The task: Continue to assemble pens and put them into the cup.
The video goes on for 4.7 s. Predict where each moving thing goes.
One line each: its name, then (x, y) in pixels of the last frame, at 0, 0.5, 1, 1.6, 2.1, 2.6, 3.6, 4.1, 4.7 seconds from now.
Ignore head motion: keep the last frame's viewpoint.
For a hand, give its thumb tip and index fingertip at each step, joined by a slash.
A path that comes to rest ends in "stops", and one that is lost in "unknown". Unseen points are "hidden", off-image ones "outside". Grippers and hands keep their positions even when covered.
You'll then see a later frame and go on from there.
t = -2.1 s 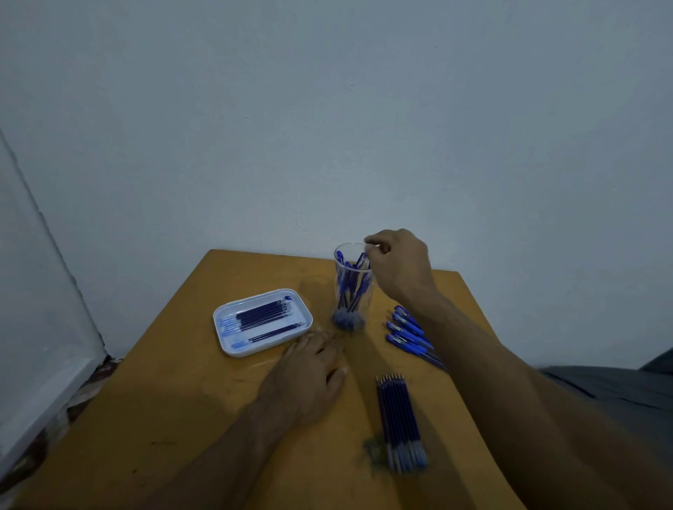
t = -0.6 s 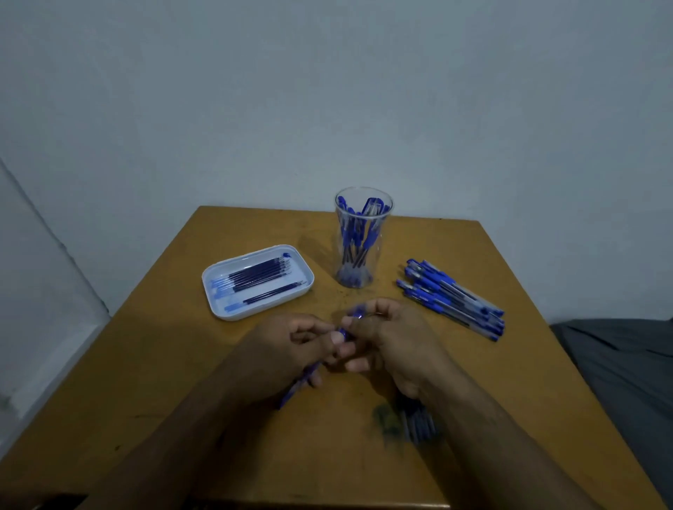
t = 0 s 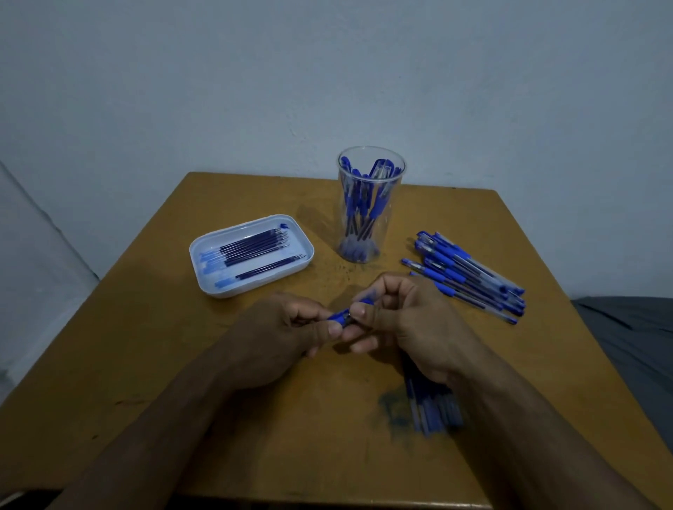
blue gel pen with clear barrel: (336, 319) (337, 320) (337, 322) (305, 281) (332, 309) (340, 320) (339, 316) (339, 313) (327, 296)
small metal pen tip cone: hidden hidden hidden (317, 262) (356, 294) (356, 313) (359, 307) (362, 298) hidden
left hand: (340, 324)/(345, 338) (339, 325)/(344, 338) (338, 326)/(341, 342) (302, 287)/(317, 291) (334, 322)/(336, 304) (336, 327)/(346, 316) (336, 323)/(344, 310) (334, 320)/(339, 311) (324, 304)/(323, 302)
right hand: (352, 312)/(354, 306) (353, 316)/(354, 309) (354, 314)/(356, 309) (362, 309)/(352, 296) (373, 284)/(367, 291) (353, 300)/(358, 317) (359, 297)/(365, 309) (369, 292)/(368, 298) (348, 324)/(350, 317)

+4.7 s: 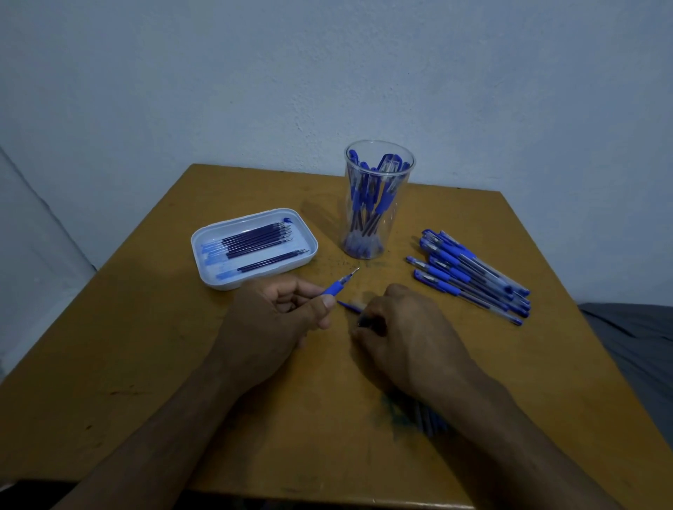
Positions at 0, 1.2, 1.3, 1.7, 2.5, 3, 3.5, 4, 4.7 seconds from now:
blue gel pen with clear barrel: (332, 289) (342, 296) (343, 297) (345, 299) (345, 299) (254, 240) (131, 229) (131, 226) (298, 261)
dark blue ink refill: (350, 276) (433, 306) (446, 338) (462, 363) (455, 369) hidden hidden hidden hidden
dark blue ink refill: (263, 262) (263, 262) (263, 262) (263, 262) (263, 262) (263, 262) (240, 265) (220, 268) (337, 265)
left hand: (329, 298)/(327, 296) (333, 306)/(341, 295) (332, 307)/(341, 295) (335, 309)/(344, 299) (333, 310)/(343, 297) (246, 253)/(252, 246) (123, 239)/(129, 226) (129, 236)/(130, 223) (288, 273)/(301, 262)
right hand: (352, 320)/(353, 313) (435, 284)/(433, 282) (442, 303)/(437, 302) (453, 332)/(440, 336) (444, 329)/(439, 319) (348, 292)/(349, 281) (240, 258)/(235, 249) (239, 257)/(237, 248) (345, 269)/(343, 263)

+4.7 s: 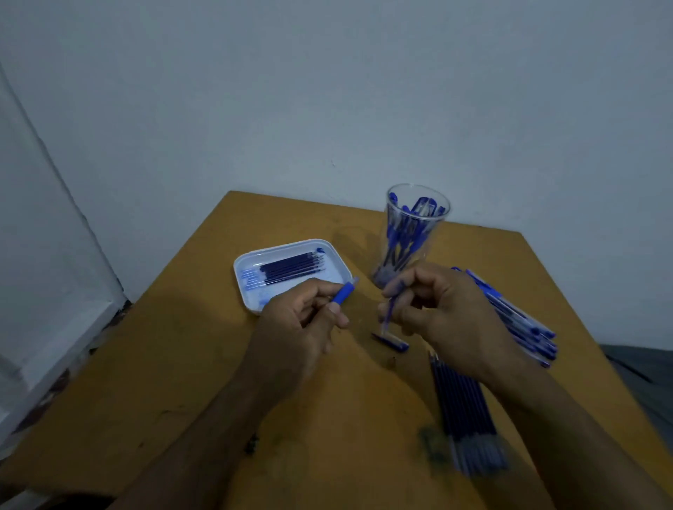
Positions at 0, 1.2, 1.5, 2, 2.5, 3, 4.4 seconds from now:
blue gel pen with clear barrel: (342, 294) (386, 334) (386, 333) (389, 337) (373, 317) (394, 336) (396, 341)
small metal pen tip cone: (391, 362) (391, 362) (391, 362) (391, 362) (394, 358) (424, 317) (419, 331)
dark blue ink refill: (392, 305) (478, 301) (478, 302) (446, 314) (398, 303) (426, 327) hidden
left hand: (332, 305)/(345, 295) (377, 343)/(394, 328) (378, 343)/(393, 327) (380, 346)/(397, 330) (363, 329)/(375, 314) (388, 349)/(398, 321) (391, 355)/(401, 325)
right hand: (387, 305)/(387, 300) (447, 301)/(438, 305) (447, 304)/(437, 305) (437, 304)/(430, 308) (391, 360)/(379, 347) (437, 314)/(431, 311) (418, 330)/(414, 326)

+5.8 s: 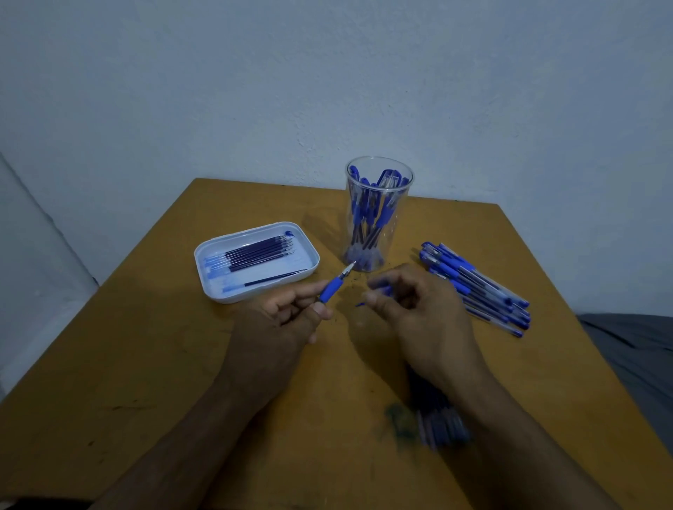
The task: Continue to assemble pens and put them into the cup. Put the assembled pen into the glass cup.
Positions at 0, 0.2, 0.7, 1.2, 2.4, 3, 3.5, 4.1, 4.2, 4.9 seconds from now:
blue gel pen with clear barrel: (330, 289) (347, 298) (356, 304) (359, 306) (438, 169) (388, 166) (370, 214) hidden hidden hidden
blue pen cap: (377, 294) (404, 275) (408, 281) (392, 291) (548, 69) (418, 84) hidden hidden hidden hidden
small metal pen tip cone: (348, 269) (370, 281) (381, 291) hidden hidden hidden hidden hidden hidden hidden
blue gel pen with clear barrel: (478, 314) (478, 314) (478, 314) (478, 314) (478, 314) (478, 314) (478, 314) (434, 289) (438, 286) (337, 340)
blue pen cap: (425, 289) (425, 289) (425, 289) (425, 289) (425, 289) (425, 289) (425, 289) (403, 291) (400, 292) (370, 295)
left hand: (321, 308)/(329, 282) (334, 315)/(340, 296) (341, 322)/(348, 298) (343, 321)/(351, 298) (369, 319)/(361, 284) (364, 320)/(358, 286) (362, 319)/(357, 281) (364, 319)/(357, 283) (364, 320)/(357, 284) (342, 306)/(351, 319)
right hand: (369, 291)/(370, 286) (400, 272)/(406, 255) (407, 277)/(407, 260) (391, 291)/(393, 275) (486, 115)/(485, 96) (401, 113)/(404, 88) (422, 150)/(414, 163) (424, 289)/(430, 282) (425, 284)/(429, 280) (359, 297)/(357, 293)

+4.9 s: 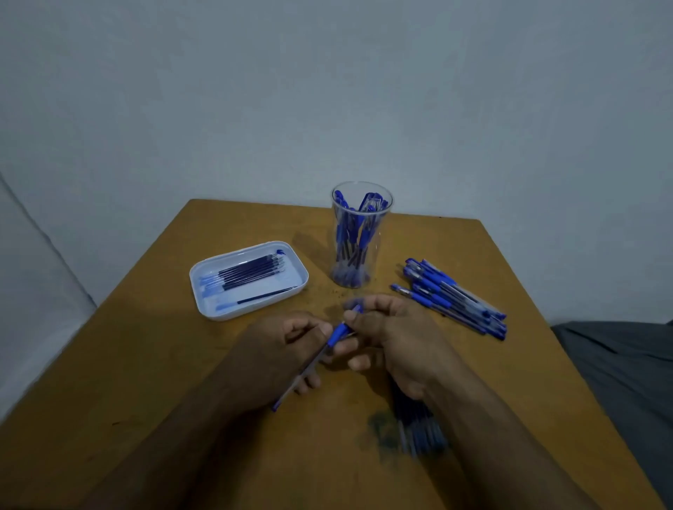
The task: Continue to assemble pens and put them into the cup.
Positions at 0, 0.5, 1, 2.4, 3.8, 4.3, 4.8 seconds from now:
blue gel pen with clear barrel: (319, 355) (341, 334) (343, 338) (338, 341) (338, 338) (338, 338) (326, 314)
blue pen cap: (354, 311) (359, 317) (361, 324) (339, 332) stops
left hand: (328, 322)/(336, 334) (336, 331)/(340, 350) (339, 338)/(348, 358) (342, 347)/(343, 349) (341, 339)/(345, 346) (338, 341)/(344, 346) (322, 317)/(327, 329)
right hand: (343, 313)/(342, 310) (355, 322)/(350, 318) (354, 328)/(356, 325) (350, 307)/(354, 341) (348, 327)/(349, 323) (355, 317)/(358, 334) (349, 341)/(343, 338)

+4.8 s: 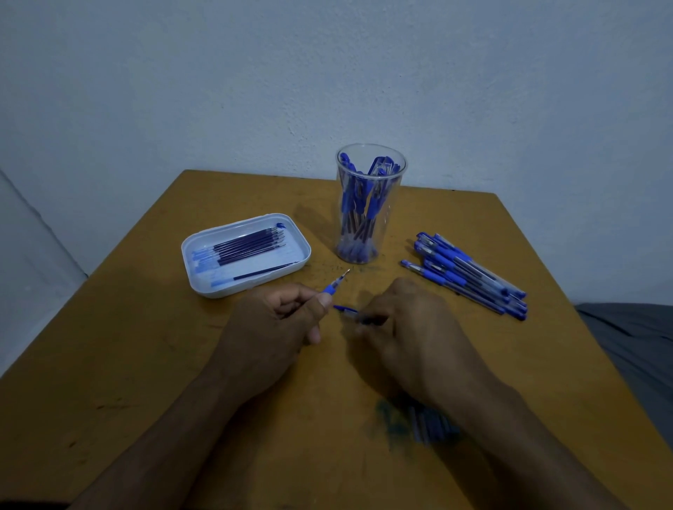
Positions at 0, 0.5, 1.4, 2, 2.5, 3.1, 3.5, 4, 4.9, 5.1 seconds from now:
blue gel pen with clear barrel: (330, 289) (332, 296) (346, 302) (340, 294) (343, 300) (346, 301) (345, 299) (216, 237) (148, 223) (192, 224)
small metal pen tip cone: (363, 321) (359, 333) (356, 337) stops
dark blue ink refill: (343, 277) (347, 281) (382, 276) (450, 310) (468, 374) (457, 374) (457, 375) hidden hidden hidden
dark blue ink refill: (256, 273) (256, 273) (256, 273) (256, 273) (256, 273) (256, 273) (256, 273) (256, 273) (229, 281) (281, 281)
left hand: (326, 293)/(332, 307) (330, 299)/(335, 311) (337, 315)/(350, 297) (330, 309)/(342, 294) (332, 312)/(344, 298) (335, 313)/(345, 301) (332, 312)/(343, 301) (212, 252)/(231, 257) (142, 235)/(166, 240) (183, 236)/(205, 240)
right hand: (356, 320)/(349, 317) (354, 329)/(350, 324) (400, 265)/(388, 267) (454, 277)/(440, 286) (450, 335)/(445, 342) (449, 335)/(443, 331) (448, 336)/(442, 339) (312, 287)/(312, 280) (234, 259)/(226, 244) (260, 243)/(241, 253)

